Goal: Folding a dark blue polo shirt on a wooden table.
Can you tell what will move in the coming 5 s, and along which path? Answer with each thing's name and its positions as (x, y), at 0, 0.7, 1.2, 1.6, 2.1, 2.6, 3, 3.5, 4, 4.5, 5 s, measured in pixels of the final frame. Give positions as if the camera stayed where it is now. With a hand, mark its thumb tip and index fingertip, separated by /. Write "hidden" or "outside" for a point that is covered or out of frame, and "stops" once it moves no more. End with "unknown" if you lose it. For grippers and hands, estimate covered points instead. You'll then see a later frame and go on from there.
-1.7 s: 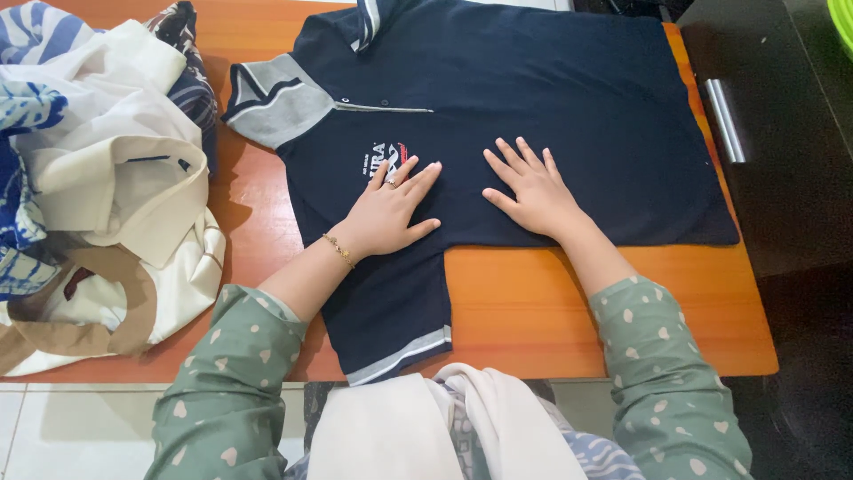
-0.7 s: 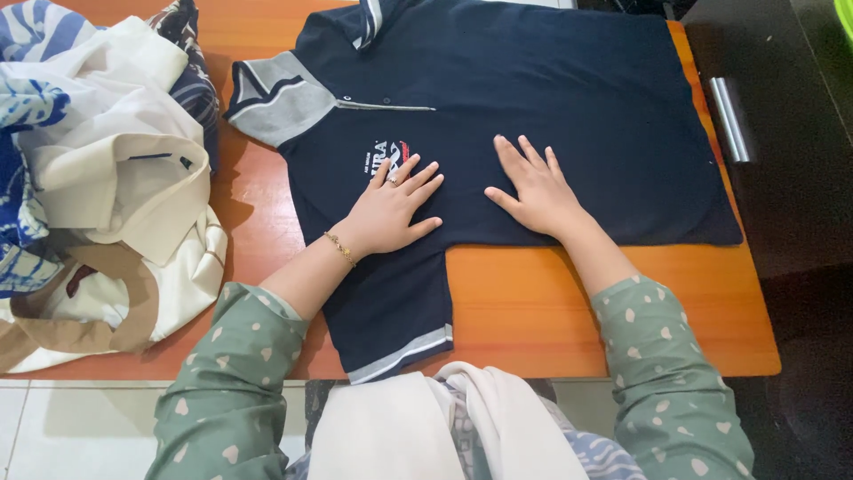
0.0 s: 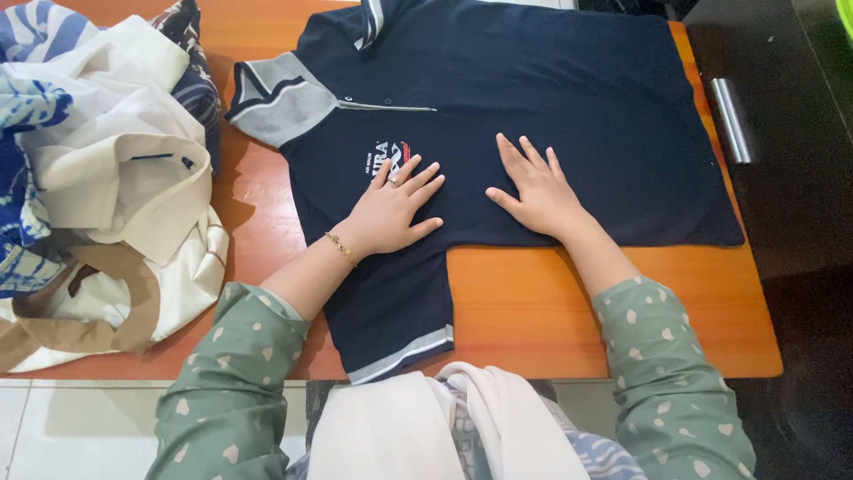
right hand: (489, 188)/(497, 142) (621, 150)/(635, 125) (626, 144)/(640, 123) (571, 155)/(599, 115) (540, 166)/(539, 136) (606, 132)/(629, 115) (479, 196)/(478, 157) (630, 148)/(644, 124) (497, 182)/(506, 138) (623, 143)/(639, 119) (502, 183)/(503, 142)

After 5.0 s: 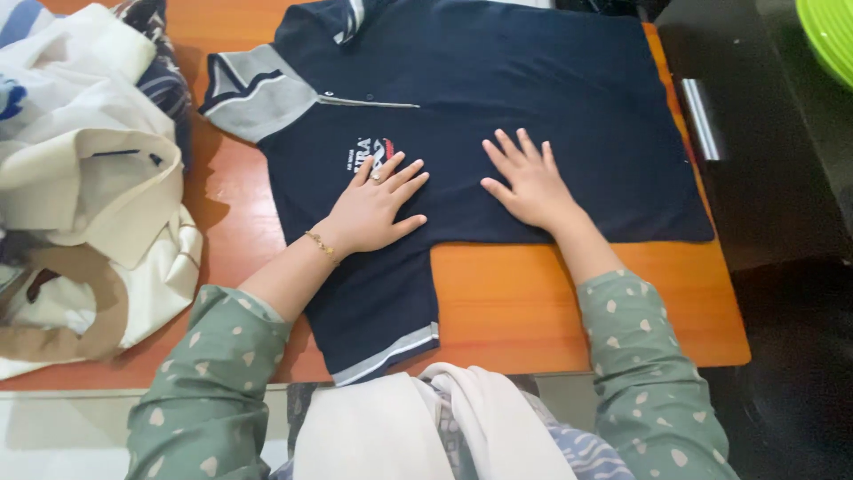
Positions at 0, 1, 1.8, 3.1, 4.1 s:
right hand: (488, 183)/(490, 143) (491, 183)/(491, 148) (565, 158)/(569, 128) (484, 193)/(483, 152) (584, 144)/(605, 125)

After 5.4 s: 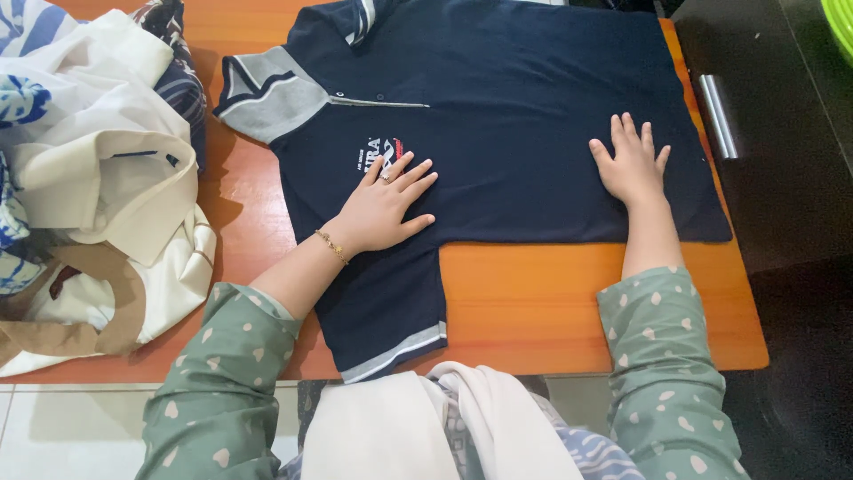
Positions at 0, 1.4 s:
left hand: (429, 219)/(433, 176) (404, 183)/(393, 124)

